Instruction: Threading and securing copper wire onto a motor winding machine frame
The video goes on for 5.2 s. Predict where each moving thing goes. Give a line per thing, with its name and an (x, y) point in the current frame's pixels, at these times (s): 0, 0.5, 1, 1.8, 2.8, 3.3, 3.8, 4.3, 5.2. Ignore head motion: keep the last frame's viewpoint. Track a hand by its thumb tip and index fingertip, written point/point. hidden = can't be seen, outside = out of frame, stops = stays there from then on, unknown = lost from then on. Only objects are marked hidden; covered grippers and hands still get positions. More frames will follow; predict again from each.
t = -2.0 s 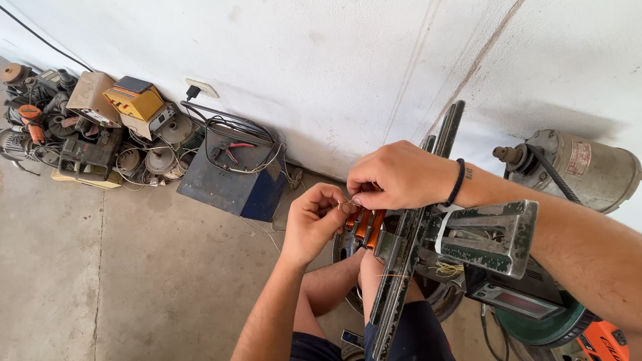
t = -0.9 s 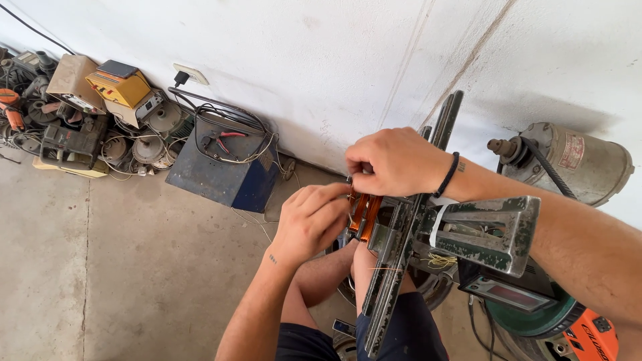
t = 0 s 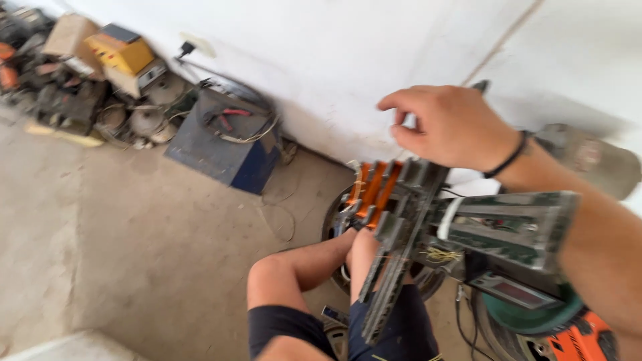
short yellow tie string: hidden (362, 173) (369, 176) (354, 186) (358, 192) (353, 192) (349, 194) (353, 190) (358, 207)
right hand: (395, 126)/(380, 112) (404, 125)/(392, 118) (405, 126)/(395, 120) (400, 131)/(394, 124) (383, 191)/(384, 190) (373, 198)/(368, 198) (364, 192)/(380, 189) (374, 195)/(381, 187) (362, 203)/(372, 199)

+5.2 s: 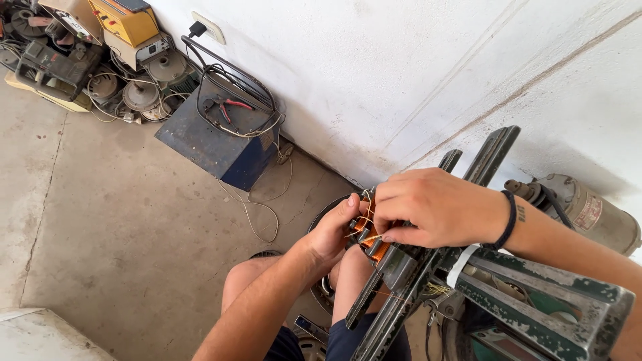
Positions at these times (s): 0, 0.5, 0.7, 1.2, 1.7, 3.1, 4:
short yellow tie string: (370, 237) (364, 225) (376, 230) (398, 236) (394, 223) (383, 229) (395, 219)
left hand: (356, 197)/(384, 221) (340, 225)/(340, 228) (355, 222)/(352, 239) (393, 244)/(394, 232) (387, 236)/(388, 234) (376, 234)/(375, 233) (381, 239)/(380, 240)
right hand: (378, 236)/(389, 233) (398, 229)/(400, 229) (405, 225)/(408, 228) (401, 235)/(408, 237) (403, 229)/(397, 219) (392, 238)/(375, 214) (407, 193)/(422, 201)

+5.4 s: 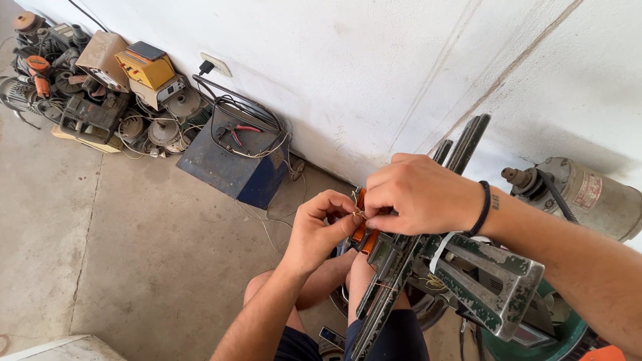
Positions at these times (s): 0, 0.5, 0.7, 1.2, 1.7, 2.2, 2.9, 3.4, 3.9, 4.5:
short yellow tie string: (361, 214) (365, 217) (366, 218) (370, 208) (377, 227) stops
left hand: (364, 219)/(357, 215) (357, 214)/(357, 216) (361, 217)/(363, 217) (360, 234)/(365, 236) (313, 311)/(315, 294) outside outside outside outside outside
right hand: (366, 219)/(378, 222) (365, 212)/(363, 207) (366, 212)/(366, 207) (371, 184)/(381, 193) (586, 209)/(585, 208) outside outside outside outside outside

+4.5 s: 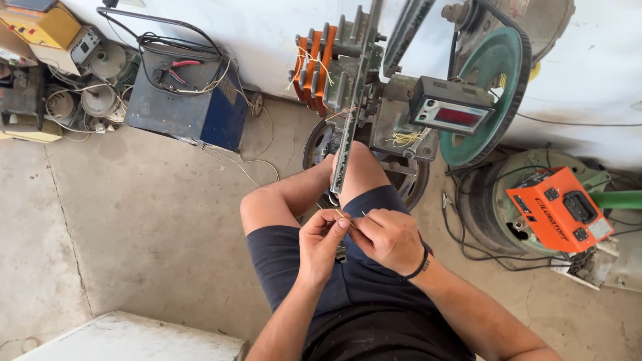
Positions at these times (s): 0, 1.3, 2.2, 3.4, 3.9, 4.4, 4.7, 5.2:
short yellow tie string: (345, 218) (335, 239) (330, 229) (341, 221) (337, 224) (347, 219) (374, 234) (419, 180)
small translucent tape strip: hidden (346, 221) hidden hidden (347, 205) (367, 196) (381, 222) (273, 240)
left hand: (346, 220)/(345, 222) (330, 227)/(334, 222) (339, 232)/(337, 226) (339, 225)/(342, 223) (341, 226)/(338, 231) (323, 242)/(320, 248) (358, 304)/(354, 309) (276, 257)/(276, 266)
right hand: (351, 225)/(359, 230) (334, 244)/(348, 251) (344, 222)/(346, 234) (349, 222)/(344, 220) (341, 225)/(340, 224) (383, 198)/(382, 199) (392, 194)/(391, 195) (430, 181)/(431, 183)

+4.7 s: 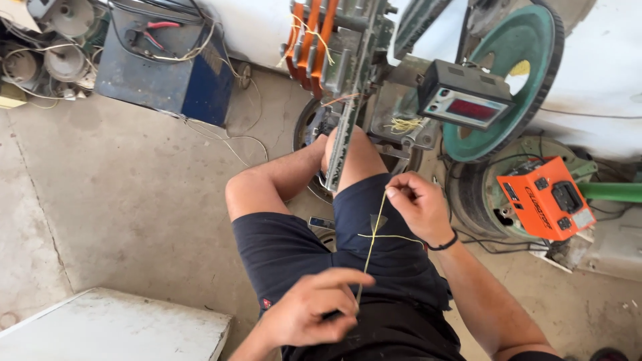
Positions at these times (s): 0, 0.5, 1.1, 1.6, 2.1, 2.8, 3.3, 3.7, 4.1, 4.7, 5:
short yellow tie string: (373, 241) (420, 177) (372, 231) (366, 213) stops
short yellow tie string: hidden hidden hidden hidden (312, 257) (322, 227) (298, 20) (304, 10) (309, 8) (324, 16) (332, 19)
small translucent tape strip: (378, 222) (261, 239) hidden hidden hidden hidden hidden hidden hidden hidden hidden
left hand: (353, 313)/(348, 318) (264, 258)/(264, 267) (351, 251)/(343, 259) (278, 227)/(303, 245) (282, 232)/(287, 260) (332, 232)/(326, 222) (284, 8)/(278, 9) (293, 6)/(286, 10) (294, 5)/(290, 10) (334, 31)/(328, 22) (335, 37)/(337, 38)
right hand: (391, 189)/(389, 190) (432, 177)/(433, 179) (393, 220)/(393, 220) (407, 225)/(398, 206) (331, 257)/(335, 260) (332, 223)/(339, 225) (361, 97)/(356, 99) (354, 87)/(344, 75) (339, 69)/(332, 55) (331, 75)/(324, 68) (328, 84)/(323, 79)

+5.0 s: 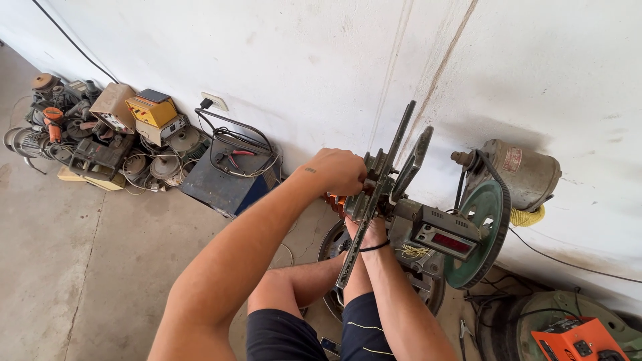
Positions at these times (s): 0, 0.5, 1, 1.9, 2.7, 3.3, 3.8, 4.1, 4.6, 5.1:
short yellow tie string: (357, 176) (365, 180) (354, 182) (356, 181) (362, 181) (346, 173) (343, 175) (342, 177) (342, 177) (341, 187)
left hand: (359, 185)/(361, 185) (354, 181)/(354, 188) (348, 186)/(349, 186) (346, 187)/(350, 193) (342, 194)/(344, 200) (350, 183)/(350, 170) (346, 180)/(347, 177) (343, 180)/(344, 177) (333, 185)/(340, 183) (334, 198)/(340, 196)
right hand: (352, 212)/(349, 209) (410, 291)/(399, 292) (361, 184)/(362, 171) (362, 182)/(369, 178) (363, 184)/(371, 179) (358, 180)/(366, 178) (354, 182)/(357, 175) (354, 182)/(361, 182) (345, 177)/(349, 177) (349, 185)/(359, 184)

